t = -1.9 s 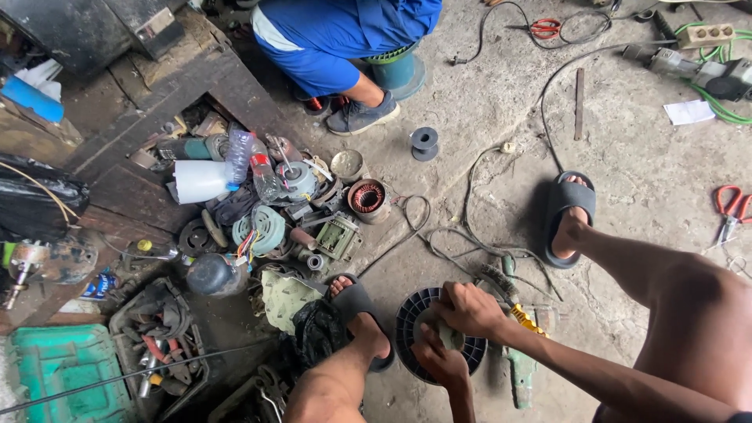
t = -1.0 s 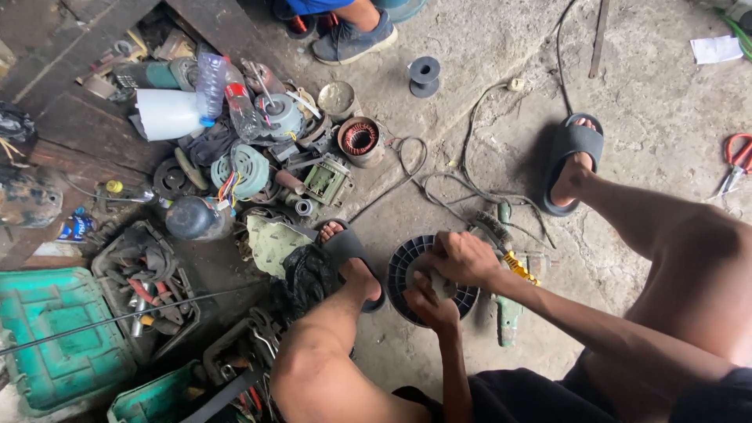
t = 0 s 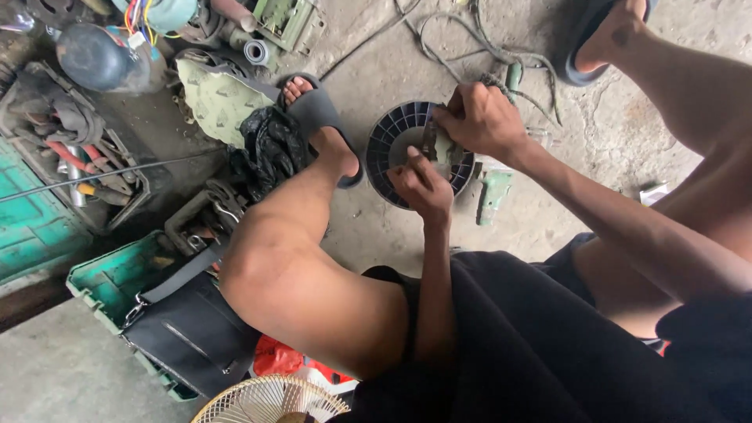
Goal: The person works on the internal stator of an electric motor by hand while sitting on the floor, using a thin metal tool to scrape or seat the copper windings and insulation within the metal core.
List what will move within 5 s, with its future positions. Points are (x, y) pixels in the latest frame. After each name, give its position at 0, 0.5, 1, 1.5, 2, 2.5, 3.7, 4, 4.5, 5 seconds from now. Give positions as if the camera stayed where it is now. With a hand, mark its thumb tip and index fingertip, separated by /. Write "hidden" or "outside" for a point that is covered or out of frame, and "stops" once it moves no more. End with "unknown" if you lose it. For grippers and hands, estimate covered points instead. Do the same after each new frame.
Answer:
small folded piece of sandpaper: (445, 148) (453, 168) (451, 177) (452, 164) (456, 151) (456, 175) (450, 158) (453, 163) (453, 168) (468, 148)
left hand: (417, 155)/(411, 142) (423, 155)/(420, 148) (439, 156)/(412, 154) (420, 160)/(432, 163) (418, 156)/(433, 167) (418, 152)/(425, 151) (411, 154)/(406, 140) (410, 150)/(432, 165) (399, 152)/(421, 151) (381, 151)/(421, 155)
right hand: (434, 118)/(454, 119) (435, 131)/(456, 131) (433, 139)/(453, 140) (438, 115)/(456, 114) (444, 107)/(464, 110) (430, 129)/(451, 130) (434, 116)/(454, 116) (431, 121)/(450, 119) (430, 120)/(449, 118) (440, 104)/(463, 102)

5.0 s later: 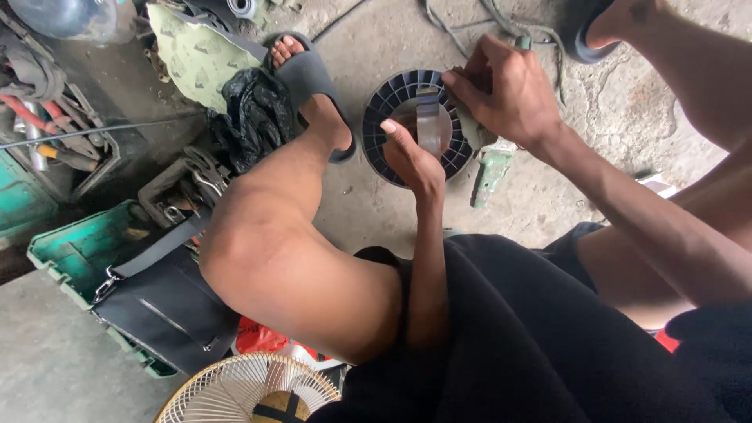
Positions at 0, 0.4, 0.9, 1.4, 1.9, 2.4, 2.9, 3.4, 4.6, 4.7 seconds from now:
slotted metal stator core: (429, 125) (429, 124) (425, 128) (425, 121) (402, 131) (413, 127) (427, 122) (427, 131) (437, 135) (436, 136)
small folded piece of sandpaper: (476, 129) (465, 161) (497, 112) (491, 104) (489, 101) (486, 105) (491, 106) (493, 105) (486, 103) (487, 101)
left hand: (383, 127)/(424, 135) (381, 132)/(430, 128) (379, 130)/(418, 128) (446, 121)/(412, 122) (393, 120)/(377, 127) (423, 122)/(397, 123) (448, 116)/(418, 122) (413, 108)/(415, 132) (479, 134)/(452, 149) (476, 141)/(451, 150)
right hand: (450, 79)/(475, 78) (433, 128)/(465, 123) (477, 53)/(497, 26) (470, 60)/(495, 57) (474, 56)/(493, 53) (469, 61)/(487, 57) (477, 59)/(493, 57) stops

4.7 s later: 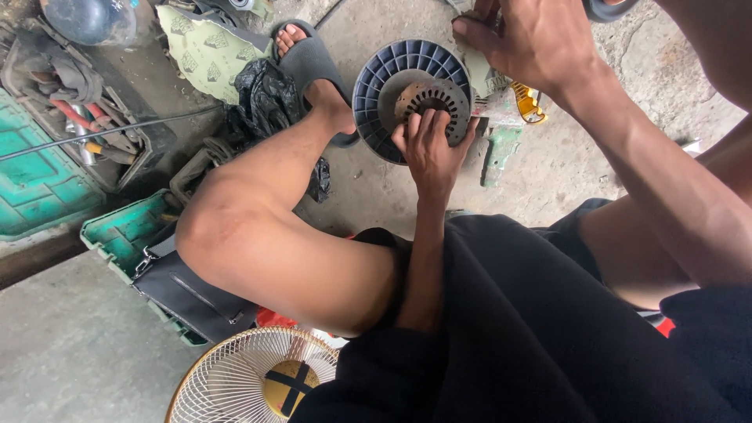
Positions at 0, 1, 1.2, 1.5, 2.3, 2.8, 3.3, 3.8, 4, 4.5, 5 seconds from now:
slotted metal stator core: (432, 113) (424, 128) (418, 134) (424, 132) (426, 136) (428, 146) (429, 144) (429, 138) (429, 134) stops
small folded piece of sandpaper: (482, 72) (487, 81) (501, 107) (484, 145) (485, 141) (523, 85) (515, 106) (514, 108) (510, 109) (482, 128) (482, 128)
yellow-handled wire brush: (524, 99) (524, 99) (524, 99) (524, 99) (524, 99) (524, 99) (524, 99) (524, 99) (524, 99) (524, 99) (519, 66)
left hand: (474, 115)/(448, 126) (451, 154)/(440, 136) (446, 165)/(432, 146) (419, 119)/(401, 91) (413, 104)/(407, 99) (353, 95)/(357, 80) (382, 104)/(332, 72) (388, 94)/(352, 66) (380, 104)/(363, 70) (402, 133)/(390, 118) (478, 144)/(393, 126)
right hand: (462, 28)/(486, 26) (467, 28)/(488, 17) (466, 68)/(482, 56) (457, 136)/(457, 120) (447, 137)/(461, 123) (510, 68)/(528, 61) (504, 95)/(513, 87) (505, 97)/(514, 89) (508, 97)/(516, 91) (534, 54)/(553, 58) (528, 97)/(540, 93)

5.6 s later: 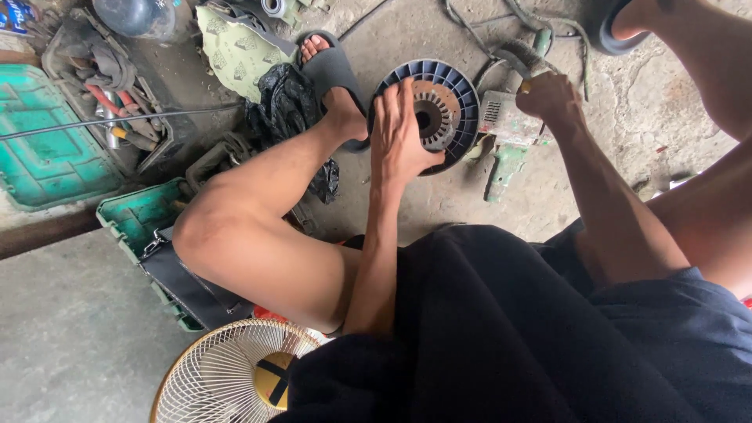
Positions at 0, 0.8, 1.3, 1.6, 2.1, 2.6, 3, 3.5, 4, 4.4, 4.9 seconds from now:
slotted metal stator core: (425, 116) (430, 120) (421, 147) (425, 155) (442, 132) (419, 126) (395, 122) (409, 125) (410, 126) (409, 129) (403, 123)
yellow-handled wire brush: (523, 78) (367, 111) (342, 188) (406, 202) (458, 235) (444, 195) (310, 188) (263, 107) (233, 99) (263, 160) (271, 190)
left hand: (439, 150)/(408, 77) (416, 96)/(413, 92) (410, 115)/(410, 120) (408, 125)/(407, 130) (372, 126)/(350, 106) (400, 102)/(402, 109) (380, 110)/(382, 115) (390, 98)/(391, 101) (392, 99)/(392, 103) (392, 99)/(393, 105) (384, 94)/(386, 100)
right hand: (529, 98)/(525, 89) (512, 147)/(523, 145) (478, 198)/(489, 196) (478, 204)/(488, 202) (443, 152)/(452, 155) (381, 139)/(388, 135) (434, 150)/(443, 151) (468, 179)/(481, 191) (456, 159)/(463, 163) (464, 169)/(474, 183) (460, 166)/(465, 178)

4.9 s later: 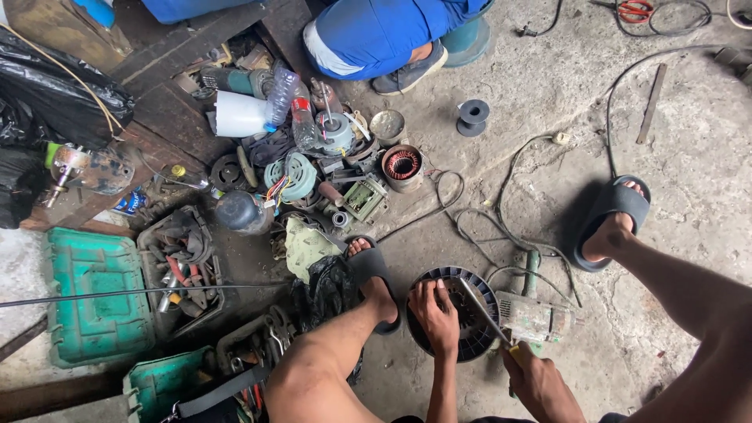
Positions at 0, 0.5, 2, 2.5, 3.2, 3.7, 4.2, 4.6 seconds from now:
yellow-handled wire brush: (497, 329) (500, 327) (534, 337) (510, 318) (523, 335) (511, 315) (507, 319) (501, 309)
left hand: (441, 284)/(442, 288) (447, 287)/(448, 291) (457, 283)/(459, 288) (455, 283)/(456, 285) (450, 283)/(453, 286) (442, 286)/(446, 286) stops
right hand: (505, 353)/(511, 366) (507, 354)/(516, 362) (533, 361)/(551, 380) (512, 344)/(525, 356) (522, 357)/(534, 371) (511, 338)/(522, 352) (508, 343)/(521, 353) (500, 334)/(518, 346)

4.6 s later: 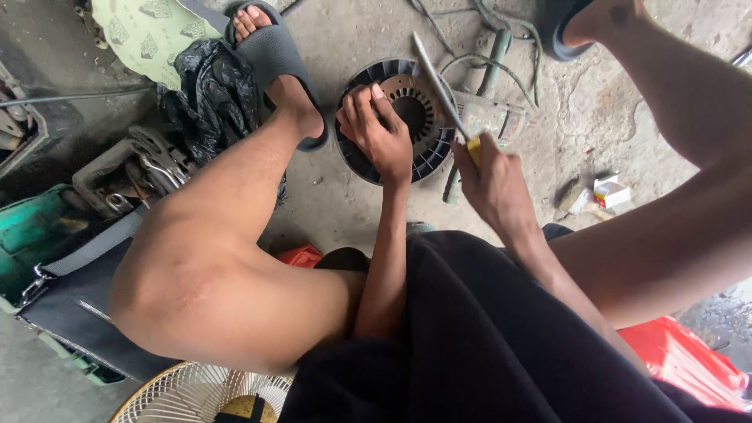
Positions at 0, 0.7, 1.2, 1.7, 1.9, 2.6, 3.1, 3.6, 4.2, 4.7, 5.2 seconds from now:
yellow-handled wire brush: (455, 118) (447, 81) (441, 88) (460, 99) (448, 116) (437, 88) (440, 95) (450, 109) (475, 144) (450, 123) (461, 131)
right hand: (451, 151)/(470, 162) (443, 116)/(454, 134) (444, 120)/(456, 135) (456, 134)/(473, 147) (448, 143)/(457, 154) (439, 124)/(456, 129) (442, 127)/(456, 141) (449, 143)/(463, 154) (465, 164)/(478, 180) (451, 151)/(460, 158) (458, 158)/(470, 168)

